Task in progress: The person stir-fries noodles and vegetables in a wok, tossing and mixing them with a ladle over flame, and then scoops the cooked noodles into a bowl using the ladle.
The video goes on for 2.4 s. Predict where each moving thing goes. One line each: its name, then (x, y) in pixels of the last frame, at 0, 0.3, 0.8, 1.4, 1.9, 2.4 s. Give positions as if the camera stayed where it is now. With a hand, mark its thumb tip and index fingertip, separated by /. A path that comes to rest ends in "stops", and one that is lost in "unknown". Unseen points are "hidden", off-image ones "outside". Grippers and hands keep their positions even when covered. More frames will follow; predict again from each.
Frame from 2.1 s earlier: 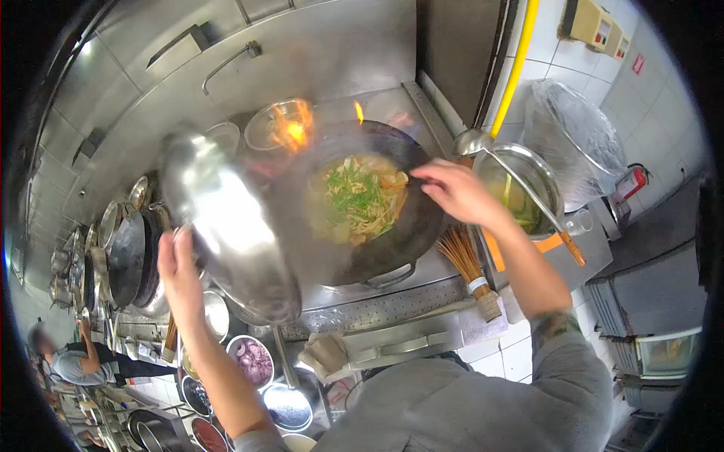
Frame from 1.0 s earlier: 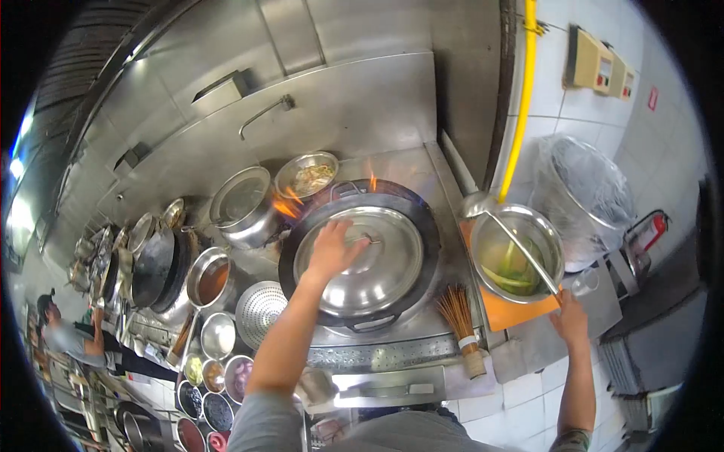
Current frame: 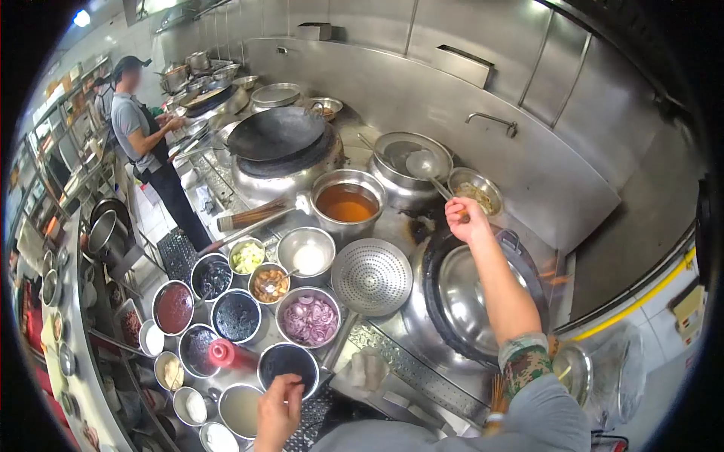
long steel ladle with wooden handle: (440, 186) (457, 192) (448, 184) (529, 210) (585, 310) (576, 382)
perforated steel skimmer: (371, 277) (371, 277) (371, 277) (377, 278) (380, 289) (388, 290)
left hand: (298, 387)/(297, 382) (317, 378)/(303, 375) (330, 375)/(317, 373) (340, 378)/(341, 354) (323, 372)/(334, 351) (342, 382)/(346, 353)
right hand: (454, 197)/(455, 198) (478, 207)/(477, 208) (458, 203)/(457, 201) (548, 219)/(551, 222) (592, 337)/(592, 335) (562, 449)/(575, 429)

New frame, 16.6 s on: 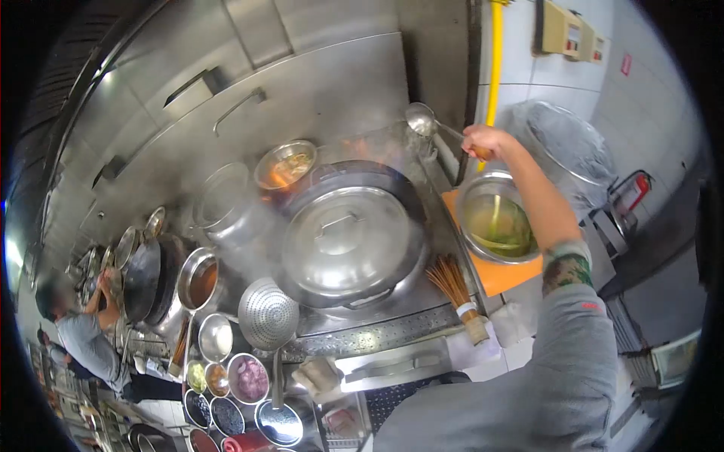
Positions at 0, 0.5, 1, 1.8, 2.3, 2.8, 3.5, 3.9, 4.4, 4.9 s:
long steel ladle with wooden handle: (448, 130) (509, 209) (510, 217) stops
folded beige cloth: (318, 375) (318, 375) (318, 375) (372, 353) (338, 350) (403, 380) (430, 380) (331, 405) (319, 377) (319, 375)
left hand: outside/(272, 451) outside/(311, 450) (316, 422)/(306, 415) (376, 356)/(374, 340) (339, 350)/(335, 346) (397, 374)/(392, 374) (427, 375)/(423, 373) (332, 401)/(330, 401) (326, 378)/(310, 374) (308, 378)/(294, 377)
right hand: (465, 148)/(464, 148) (553, 271)/(543, 245) (482, 279)/(476, 261) (503, 329)/(497, 320) (548, 378)/(546, 369) (535, 344)/(529, 337) (540, 330)/(532, 325) (487, 325)/(477, 318) (328, 229)/(324, 219) (326, 229)/(323, 222)

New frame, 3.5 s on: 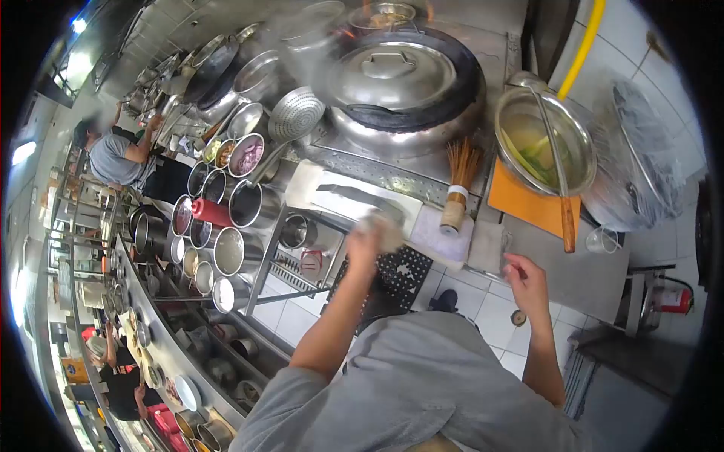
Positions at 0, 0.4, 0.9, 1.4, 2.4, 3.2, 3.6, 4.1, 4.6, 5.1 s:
domed steel wok lid: (393, 76) (393, 76) (385, 77) (381, 77) outside (648, 129) (633, 101) (627, 99) stops
long steel ladle with wooden handle: (552, 147) (552, 147) (552, 147) (552, 147) (552, 147) (552, 147) (552, 147) (536, 107) (425, 80) (435, 77)
folded beige cloth: (381, 232) (292, 203) (300, 175) stops
left hand: (382, 224)/(382, 222) (294, 199)/(294, 202) (302, 175)/(295, 171) (290, 172)/(284, 172) (276, 204)/(281, 202) (300, 195)/(303, 187) (325, 217)/(326, 210) (312, 197)/(315, 190) (339, 121)/(337, 103) (375, 117)/(370, 118)
right hand: (510, 269)/(506, 258) (453, 194)/(450, 182) (378, 59)/(379, 52) (377, 59)/(379, 55) outside (663, 112)/(668, 115) (638, 82)/(646, 77) (540, 141)/(549, 120) (420, 87)/(424, 79) (466, 94)/(446, 74)

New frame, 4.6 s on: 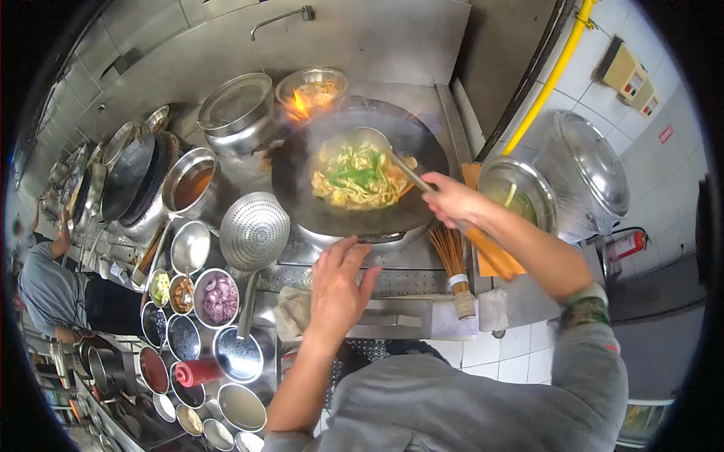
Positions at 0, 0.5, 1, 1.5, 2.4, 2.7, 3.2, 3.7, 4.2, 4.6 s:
long steel ladle with wooden handle: (422, 185) (436, 183) (429, 177) (432, 173) (447, 200) (440, 176) (439, 176) (445, 191) (496, 175) (421, 178)
black wok with noodles: (360, 169) (360, 180) (360, 171) (362, 174) (362, 179) (364, 194) (358, 190) (361, 174) (355, 168) (357, 166)
left hand: (374, 271)/(367, 250) (400, 251)/(393, 251) (386, 277)/(382, 274) (385, 285)/(382, 284) (394, 249)/(387, 249) (386, 303)/(382, 299) (383, 302)/(378, 300) (383, 256)/(378, 255) (374, 245)/(369, 240) (369, 339)/(364, 324)
right hand: (425, 198)/(418, 182) (472, 199)/(450, 181) (461, 196)/(442, 176) (467, 195)/(445, 175) (481, 218)/(458, 195) (473, 198)/(450, 176) (476, 198)/(452, 178) (474, 204)/(451, 184) (520, 187)/(496, 171) (422, 191)/(427, 170)

